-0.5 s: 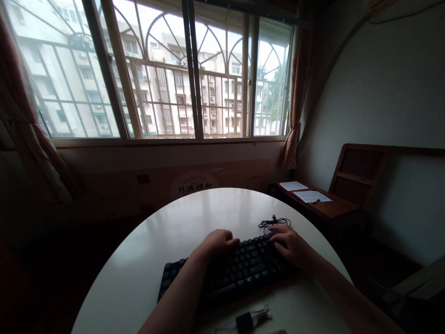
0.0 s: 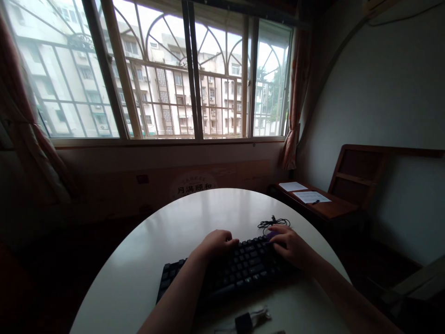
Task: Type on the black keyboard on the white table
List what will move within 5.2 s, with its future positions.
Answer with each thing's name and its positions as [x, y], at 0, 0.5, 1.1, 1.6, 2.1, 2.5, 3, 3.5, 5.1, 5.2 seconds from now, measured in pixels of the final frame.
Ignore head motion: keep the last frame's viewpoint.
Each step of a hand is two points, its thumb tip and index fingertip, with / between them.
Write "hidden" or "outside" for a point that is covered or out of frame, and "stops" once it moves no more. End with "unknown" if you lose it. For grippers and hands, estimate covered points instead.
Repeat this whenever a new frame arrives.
dark purple cloth: [271, 237] [274, 234] [274, 233] [301, 226] [280, 233] [278, 234] [275, 233] [276, 233] [272, 232] [271, 233]
right hand: [274, 245]/[268, 244] [275, 246]/[268, 242] [276, 245]/[270, 242] [306, 216]/[302, 213] [279, 241]/[274, 239] [278, 242]/[273, 240] [277, 240]/[271, 238] [276, 240]/[271, 240] [273, 241]/[267, 241] [273, 240]/[268, 241]

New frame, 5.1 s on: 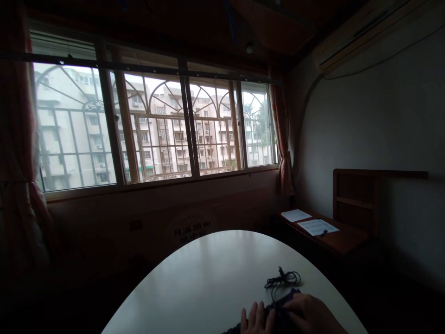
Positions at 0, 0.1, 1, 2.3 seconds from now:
dark purple cloth: [286, 300] [286, 301] [265, 304] [292, 286]
right hand: [290, 315]/[283, 313] [289, 312]/[284, 313] [270, 313]/[267, 310] [291, 275]/[288, 275]

